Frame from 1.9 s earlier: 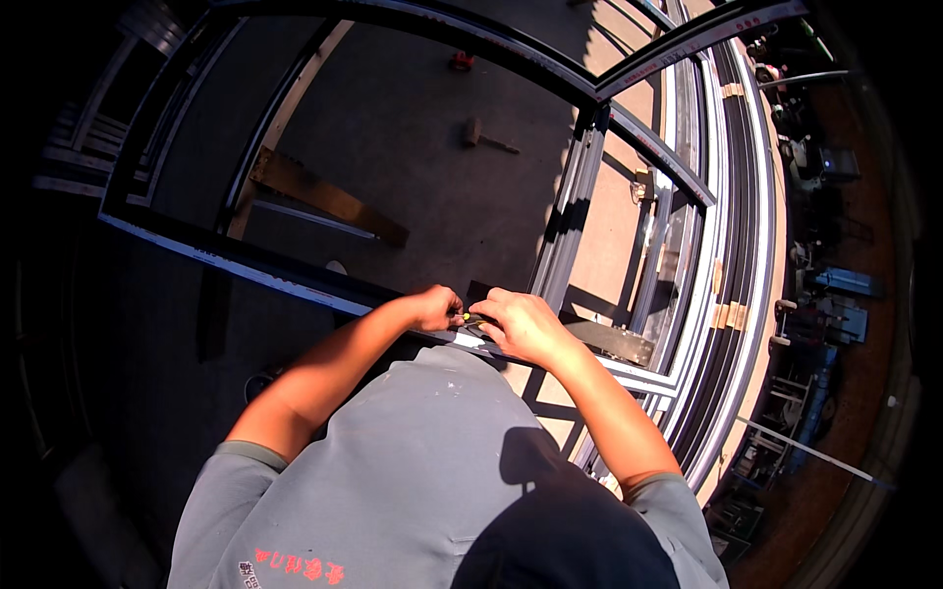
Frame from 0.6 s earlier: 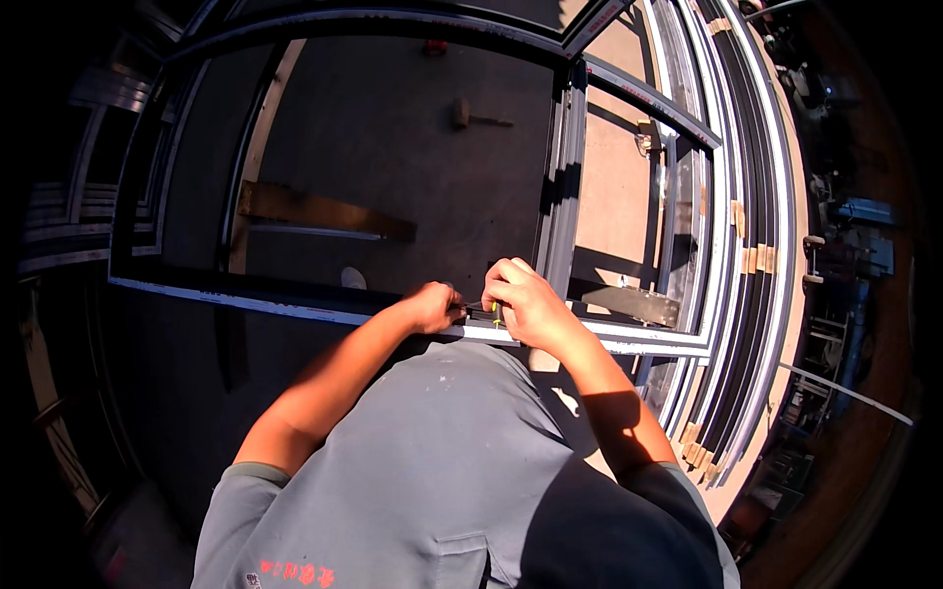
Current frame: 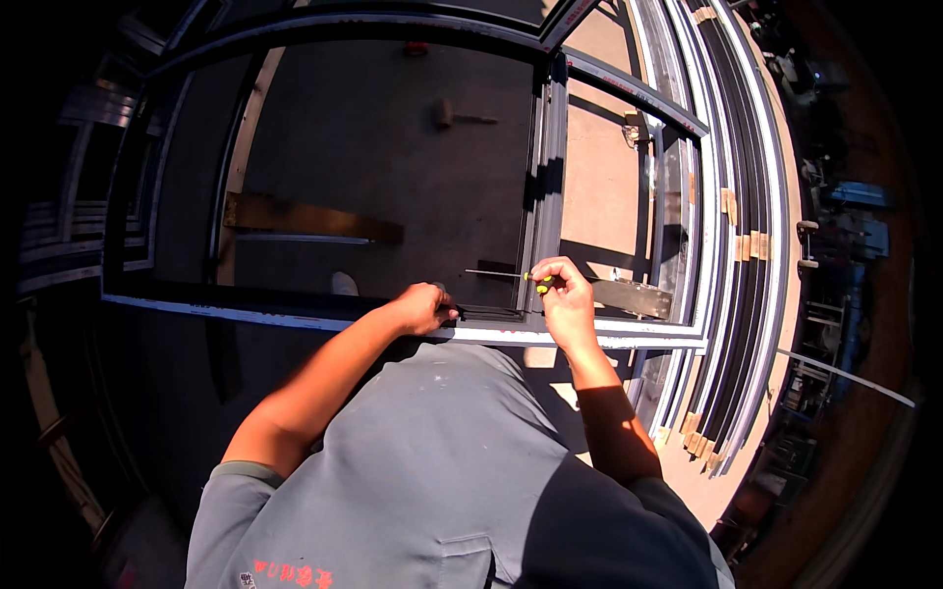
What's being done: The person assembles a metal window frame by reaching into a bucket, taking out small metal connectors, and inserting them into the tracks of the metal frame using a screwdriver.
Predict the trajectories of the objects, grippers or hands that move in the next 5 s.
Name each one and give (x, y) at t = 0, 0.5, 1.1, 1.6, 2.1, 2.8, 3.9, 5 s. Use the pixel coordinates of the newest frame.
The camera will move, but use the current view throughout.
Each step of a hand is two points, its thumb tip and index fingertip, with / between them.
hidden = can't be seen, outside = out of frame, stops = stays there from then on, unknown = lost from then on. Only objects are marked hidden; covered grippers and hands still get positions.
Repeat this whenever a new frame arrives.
yellow and black screwdriver: (528, 277) (449, 281) (298, 318) (217, 342) (208, 352) (234, 339) (153, 371) (101, 273)
small silver metal connector: hidden (369, 298) (284, 337) (217, 371) (208, 377) (237, 362) (168, 401) (98, 316)
black corner connector: hidden (363, 316) (277, 355) (220, 388) hidden hidden hidden hidden
left hand: (457, 310)/(454, 310) (360, 282)/(386, 270) (273, 334)/(286, 302) (208, 368)/(208, 335) (194, 377)/(192, 347) (222, 360)/(238, 356) (162, 396)/(172, 401) (95, 319)/(101, 316)
right hand: (541, 286)/(536, 280) (458, 290)/(457, 287) (306, 348)/(294, 334) (224, 376)/(219, 363) (211, 377)/(216, 369) (230, 355)/(238, 350) (153, 383)/(156, 380) (93, 285)/(105, 282)

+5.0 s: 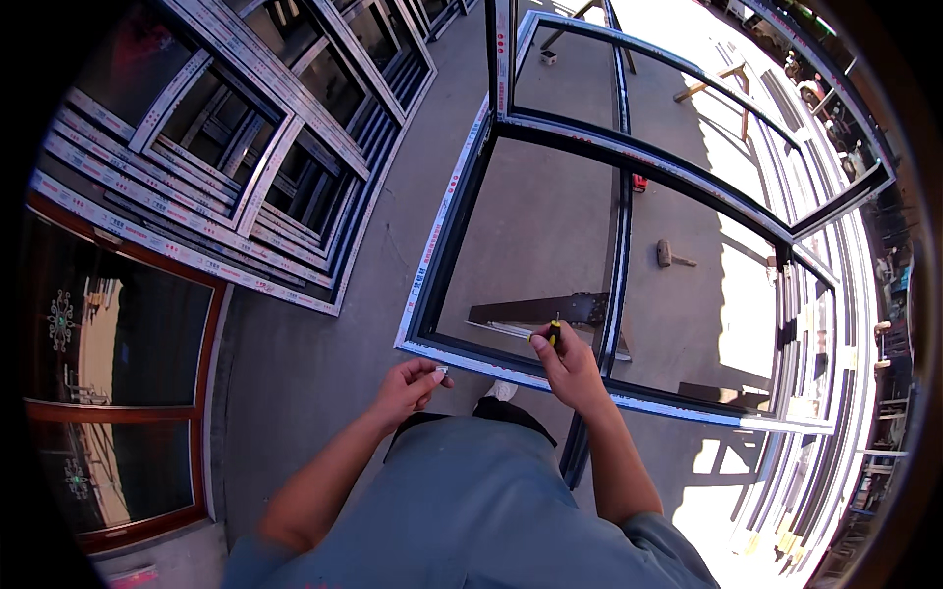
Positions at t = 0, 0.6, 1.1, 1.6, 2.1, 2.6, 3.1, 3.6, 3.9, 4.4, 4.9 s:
yellow and black screwdriver: (556, 330) (545, 303) (542, 323) (546, 320) (520, 328) (520, 332) (519, 336) (521, 359) (514, 354) (525, 344) (518, 354)
small silver metal connector: (442, 371) (473, 322) (498, 333) (516, 344) (508, 362) (508, 362) (507, 363) (509, 363) stops
left hand: (439, 374)/(444, 371) (466, 332)/(471, 323) (489, 339)/(495, 331) (509, 346)/(512, 343) (506, 364)/(507, 363) stops
right hand: (537, 339)/(541, 341) (535, 316)/(544, 312) (550, 328)/(548, 314) (549, 324)/(550, 305) (507, 332)/(513, 314) (511, 332)/(513, 318) (513, 346)/(515, 320) (515, 386)/(509, 342) (507, 366)/(503, 329) (524, 358)/(522, 332) (520, 354)/(509, 341)

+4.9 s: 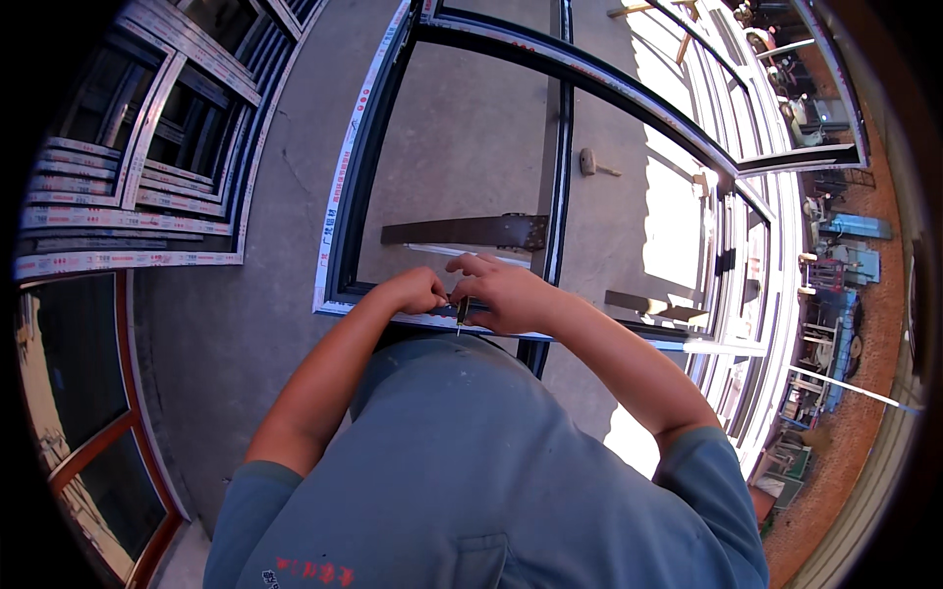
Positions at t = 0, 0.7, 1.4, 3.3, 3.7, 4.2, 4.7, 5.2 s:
yellow and black screwdriver: (463, 308) (465, 294) (458, 288) (462, 293) (461, 298) (452, 291) (454, 295) (457, 299)
right hand: (465, 308)/(449, 293) (472, 301)/(475, 287) (459, 299)/(450, 279) (464, 302)/(459, 285) (472, 300)/(461, 292) (452, 299)/(441, 273) (461, 291)/(463, 281) (460, 311)/(441, 269)

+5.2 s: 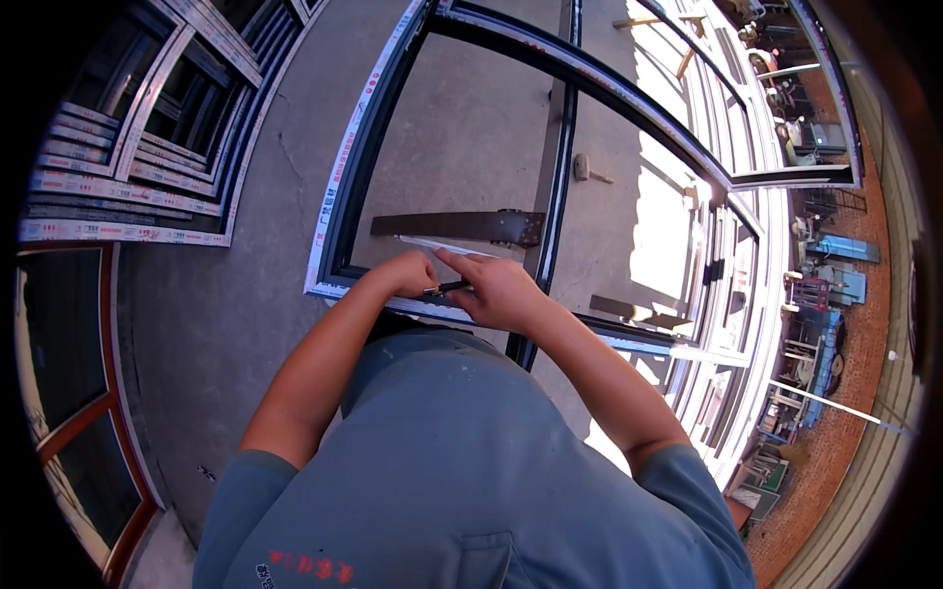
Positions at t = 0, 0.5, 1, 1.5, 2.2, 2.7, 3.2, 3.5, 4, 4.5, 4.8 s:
yellow and black screwdriver: (454, 286) (456, 300) (450, 302) (473, 239) (441, 263) (422, 257) (440, 247) (474, 246) (479, 275) (458, 284) (459, 281)
black corner connector: hidden hidden hidden hidden (376, 285) (387, 280) (406, 283) (404, 265) (390, 242) stops
left hand: (440, 294)/(429, 290) (440, 292)/(434, 288) (430, 292)/(429, 287) (432, 284)/(433, 281) (377, 267)/(393, 242) (380, 265)/(397, 233) (392, 272)/(399, 294) (399, 272)/(396, 257) (391, 259)/(378, 245) (392, 261)/(379, 250) (392, 264)/(380, 254)
right hand: (456, 298)/(440, 255) (469, 297)/(447, 293) (458, 298)/(447, 297) (492, 242)/(481, 236) (420, 302)/(425, 281) (399, 302)/(405, 276) (427, 296)/(424, 273) (473, 257)/(463, 257) (486, 275)/(475, 290) (455, 296)/(454, 303) (455, 290)/(453, 298)

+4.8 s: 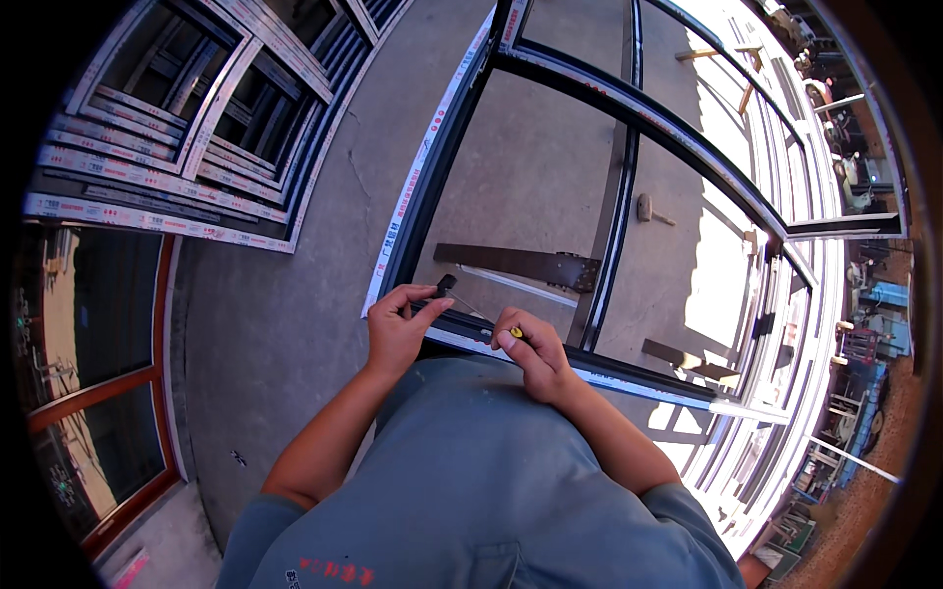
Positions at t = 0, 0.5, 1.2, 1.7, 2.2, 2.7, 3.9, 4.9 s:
yellow and black screwdriver: (505, 330) (481, 316) (474, 324) (465, 318) (443, 317) (438, 317) (410, 303) (400, 288)
black corner connector: (445, 286) (429, 298) (422, 305) (410, 298) (402, 299) (404, 297) hidden hidden
left hand: (447, 303)/(435, 292) (431, 310)/(421, 304) (422, 317)/(414, 309) (411, 321)/(398, 305) (374, 301)/(365, 298) (406, 304)/(370, 289) (403, 298)/(377, 298) (406, 293)/(381, 292)
right hand: (501, 338)/(498, 345) (479, 323)/(471, 313) (466, 333)/(452, 320) (456, 320)/(443, 307) (445, 318)/(427, 303) (445, 319)/(425, 301) (419, 311)/(416, 306) (401, 295)/(403, 284)

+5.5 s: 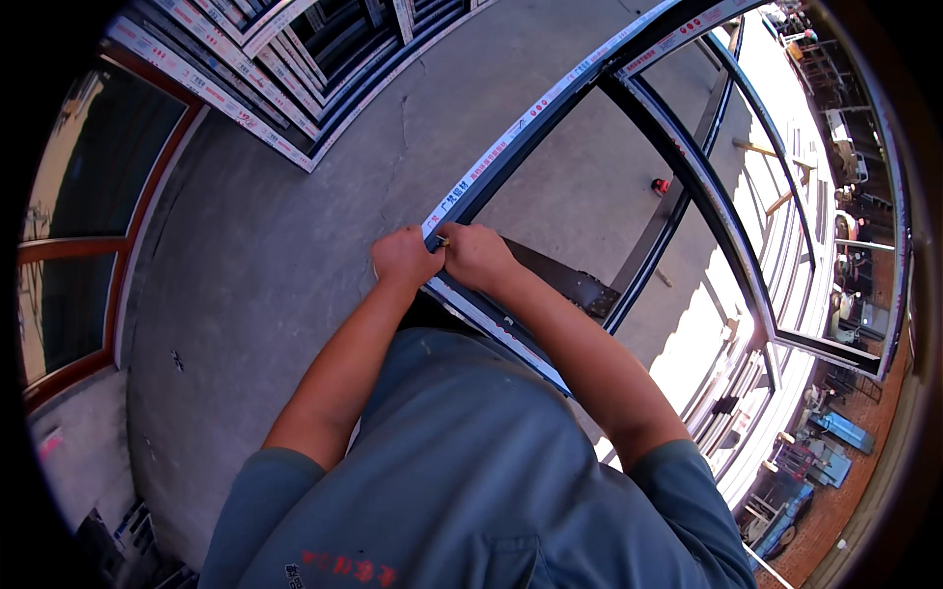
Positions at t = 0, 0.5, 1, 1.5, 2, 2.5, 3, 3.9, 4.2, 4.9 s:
yellow and black screwdriver: (443, 241) (442, 244) (447, 245) (445, 243) (442, 244) (473, 256) (469, 257) (466, 272) (463, 249) (469, 266)
right hand: (443, 251)/(444, 238) (443, 253)/(442, 241) (441, 252)/(445, 240) (440, 253)/(446, 242) (445, 251)/(444, 236) (478, 238)/(489, 216) (467, 246)/(476, 243) (458, 275)/(464, 245) (467, 243)/(474, 239) (464, 250)/(495, 226)

